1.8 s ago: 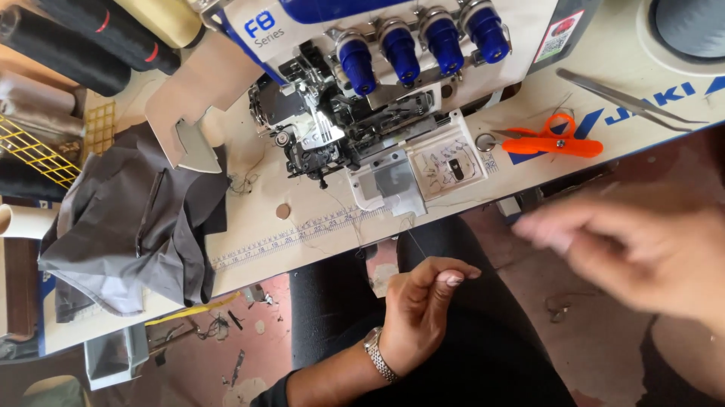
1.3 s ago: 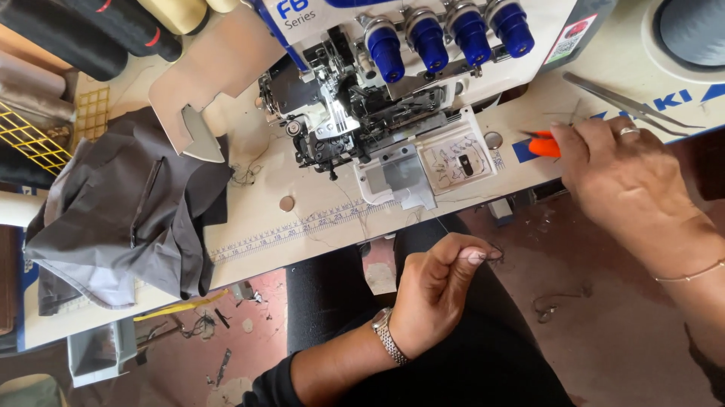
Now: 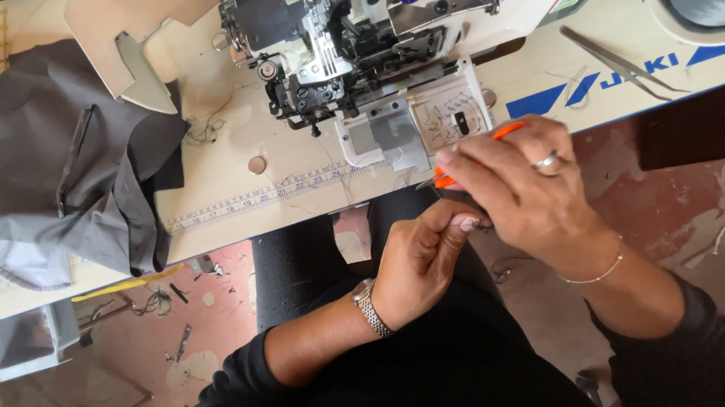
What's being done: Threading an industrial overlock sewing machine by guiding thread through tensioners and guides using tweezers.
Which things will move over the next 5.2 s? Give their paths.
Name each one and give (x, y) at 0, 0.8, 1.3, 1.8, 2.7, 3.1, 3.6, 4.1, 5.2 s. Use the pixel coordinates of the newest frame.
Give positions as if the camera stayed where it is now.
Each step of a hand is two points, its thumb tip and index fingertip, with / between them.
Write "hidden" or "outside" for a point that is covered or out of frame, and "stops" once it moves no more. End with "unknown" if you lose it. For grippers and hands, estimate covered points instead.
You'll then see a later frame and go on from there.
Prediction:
orange thread snips: (470, 158) (513, 136) (490, 179) (292, 178) (566, 104) (568, 86) stops
thin dark sewing thread: (476, 225) (488, 281) hidden hidden hidden hidden hidden hidden hidden
left hand: (469, 222)/(479, 222) (483, 278)/(482, 275) (341, 169)/(340, 166) (287, 206)/(307, 204) (315, 218)/(277, 168) (323, 233)/(339, 233) (358, 259)/(372, 264) (269, 258)/(298, 241) (391, 282)/(403, 262)
right hand: (435, 178)/(441, 151) (498, 145)/(510, 110) (474, 185)/(480, 156) (288, 172)/(284, 158) (566, 121)/(582, 84) (504, 131)/(502, 145) (407, 295)/(412, 302) (468, 277)/(460, 290) (565, 129)/(570, 126)

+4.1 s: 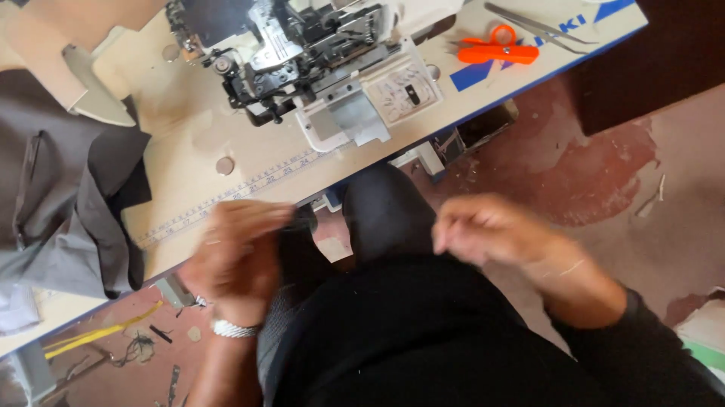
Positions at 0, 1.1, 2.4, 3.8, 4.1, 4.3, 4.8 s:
curved metal tweezers: (537, 27) (537, 27) (537, 27) hidden (533, 123) (514, 144) (486, 125)
left hand: (254, 235)/(280, 218) (377, 254)/(385, 230) (381, 255)/(377, 241) (302, 178)/(303, 179) (333, 141)/(326, 134) (344, 129)/(336, 120) (376, 139)/(371, 130)
right hand: (447, 233)/(443, 249) (512, 100)/(516, 98) (495, 155)/(479, 145) unknown

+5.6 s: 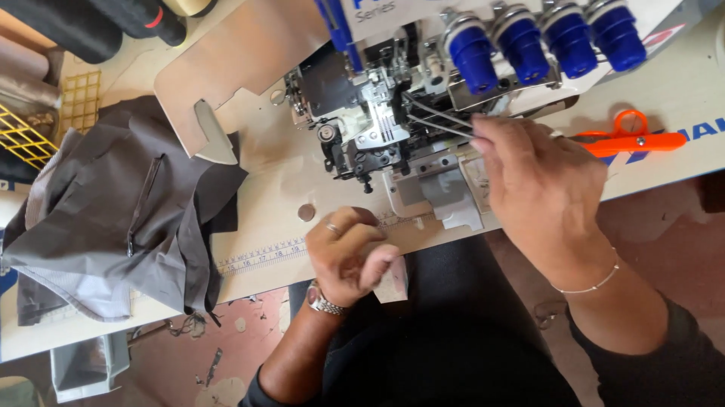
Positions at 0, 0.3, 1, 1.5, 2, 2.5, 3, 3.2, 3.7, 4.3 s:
curved metal tweezers: (455, 124) (444, 126) (436, 121) (434, 121) (434, 117) (438, 122) (456, 122) (464, 120) (472, 123) (404, 157)
left hand: (389, 237)/(381, 237) (333, 169)/(330, 176) (359, 130)/(354, 145) (355, 123)/(350, 135) (353, 125)/(344, 132) (354, 115)/(353, 122) (366, 110)/(364, 115) (368, 111)/(366, 117) (379, 113)/(374, 122) (378, 119)/(372, 123)
right hand: (479, 129)/(485, 122) (474, 126)/(472, 124) (467, 123)/(461, 122) (461, 124)/(458, 121) (462, 124)/(459, 121) (459, 123)/(463, 128) (467, 123)/(473, 132) (477, 124)/(480, 136) (490, 131)/(492, 126) (409, 106)/(423, 111)

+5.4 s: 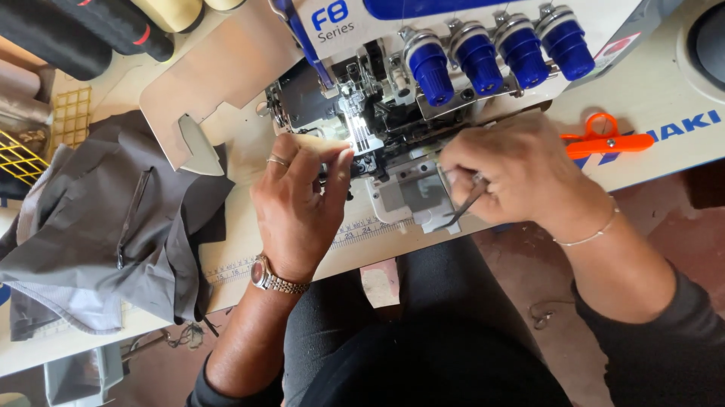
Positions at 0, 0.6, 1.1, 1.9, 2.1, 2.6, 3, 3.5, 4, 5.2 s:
curved metal tweezers: (470, 199) (492, 202) (486, 195) (437, 132) (421, 123) (421, 126) (417, 123) (424, 122) (413, 124) (450, 176)
left hand: (349, 148)/(346, 144) (432, 163)/(441, 142) (419, 158)/(438, 151) (411, 177)/(421, 168) (405, 179)/(418, 167) (401, 179)/(419, 168) (404, 180)/(417, 169) (408, 177)/(419, 170) (408, 179)/(418, 171) (377, 226)/(372, 216)
right hand: (457, 159)/(456, 170) (471, 172)/(465, 172) (454, 200)/(456, 168) (444, 155)/(447, 137) (434, 142)/(438, 134) (432, 141)/(437, 137) (428, 133)/(432, 141) (437, 140)/(437, 146) (428, 136)/(427, 144) (424, 161)/(443, 159)

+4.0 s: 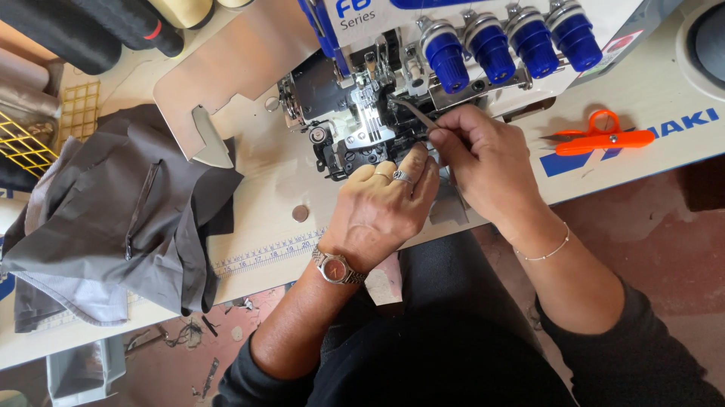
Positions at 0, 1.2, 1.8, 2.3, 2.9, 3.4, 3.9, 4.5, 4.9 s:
curved metal tweezers: (424, 118) (459, 168) (414, 155) (443, 146) (482, 135) (492, 134) (420, 172) (353, 257) (317, 310)
left hand: (421, 168)/(430, 162) (388, 216)/(384, 206) (305, 236)/(307, 247) (310, 236)/(311, 247) (314, 236)/(312, 244) (304, 237)/(298, 250) (287, 218)/(282, 221) (288, 252)/(293, 229) (255, 267)/(260, 245)
right hand: (438, 130)/(437, 138) (435, 153)/(453, 151) (418, 121)/(421, 130) (457, 113)/(458, 128) (483, 118)/(480, 125) (483, 141)/(480, 119) (420, 191)/(414, 151) (352, 265)/(337, 245) (289, 314)/(293, 280)

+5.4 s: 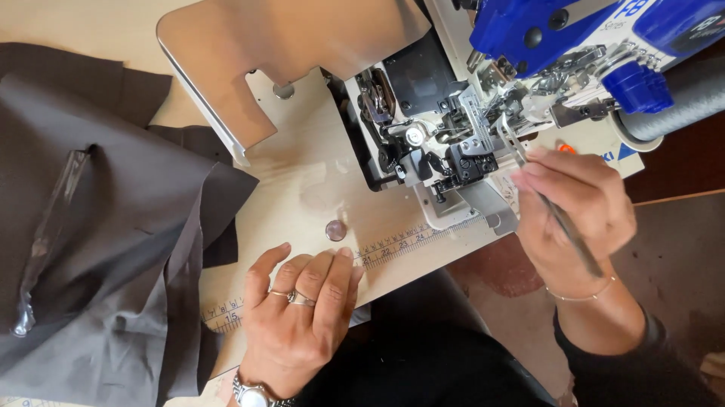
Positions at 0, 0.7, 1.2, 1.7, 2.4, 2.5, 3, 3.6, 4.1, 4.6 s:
curved metal tweezers: (548, 201) (532, 189) (582, 159) (569, 168) (572, 179) (581, 173) (574, 184) (537, 232) (621, 254) (629, 269)
left hand: (360, 268)/(347, 255) (361, 270)/(344, 262) (360, 271)/(344, 264) (361, 270)/(346, 263) (361, 269)/(346, 260) (363, 268)/(349, 260) (468, 145)/(448, 169) (468, 127)/(464, 149) (467, 129)/(470, 141) (485, 108)/(481, 117)
right hand: (517, 170)/(529, 175) (504, 156)/(507, 161) (544, 135)/(550, 139) (539, 145)/(549, 149) (533, 155)/(541, 160) (540, 155)/(552, 161) (531, 171)/(543, 174) (504, 215)/(521, 219) (591, 243)/(581, 232) (609, 270)/(575, 251)

